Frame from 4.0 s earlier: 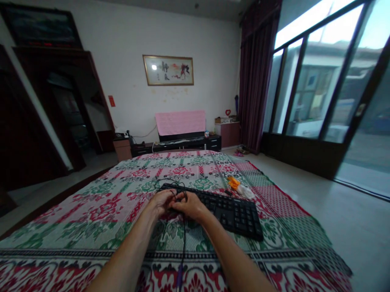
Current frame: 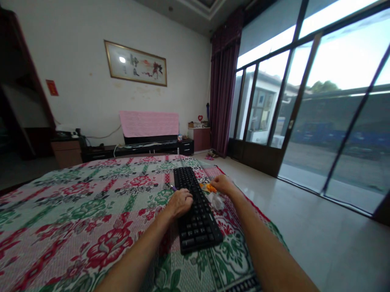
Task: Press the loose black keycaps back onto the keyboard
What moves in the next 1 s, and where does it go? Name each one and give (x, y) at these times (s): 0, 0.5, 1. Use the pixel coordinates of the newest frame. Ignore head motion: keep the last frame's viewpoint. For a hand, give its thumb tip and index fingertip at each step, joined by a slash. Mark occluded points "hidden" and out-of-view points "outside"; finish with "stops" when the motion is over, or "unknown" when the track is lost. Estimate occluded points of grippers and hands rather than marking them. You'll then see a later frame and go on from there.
left hand: (192, 199)/(196, 202) (197, 210)/(192, 198) (196, 211)/(191, 198)
right hand: (210, 185)/(214, 190) (214, 196)/(217, 196) (209, 201)/(206, 197)

